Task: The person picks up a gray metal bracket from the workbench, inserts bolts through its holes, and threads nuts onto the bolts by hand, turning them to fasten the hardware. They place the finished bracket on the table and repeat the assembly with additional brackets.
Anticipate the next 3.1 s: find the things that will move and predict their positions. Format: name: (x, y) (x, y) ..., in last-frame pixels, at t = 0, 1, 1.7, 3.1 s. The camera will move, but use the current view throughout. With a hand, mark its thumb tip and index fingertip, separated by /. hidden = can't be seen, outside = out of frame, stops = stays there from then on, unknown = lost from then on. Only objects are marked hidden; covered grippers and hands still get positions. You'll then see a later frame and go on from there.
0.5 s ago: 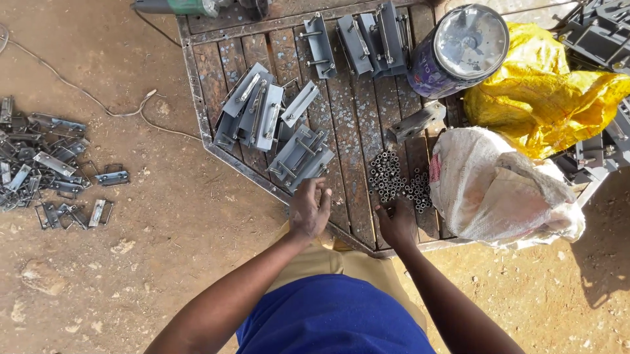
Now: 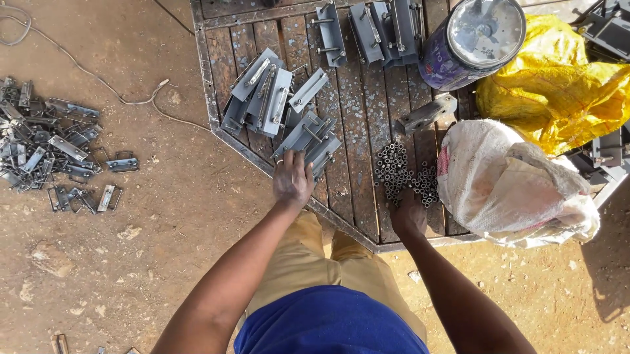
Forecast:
gray metal bracket with bolts: (299, 138) (305, 135) (299, 132) (291, 196)
small metal nut: hidden hidden (395, 215) (332, 207)
left hand: (311, 166)/(303, 156) (299, 151)/(292, 145) (300, 143)/(288, 122) (309, 208)/(306, 186)
right hand: (389, 205)/(401, 200) (395, 218)/(401, 212) (402, 200)/(401, 195) (329, 191)/(341, 227)

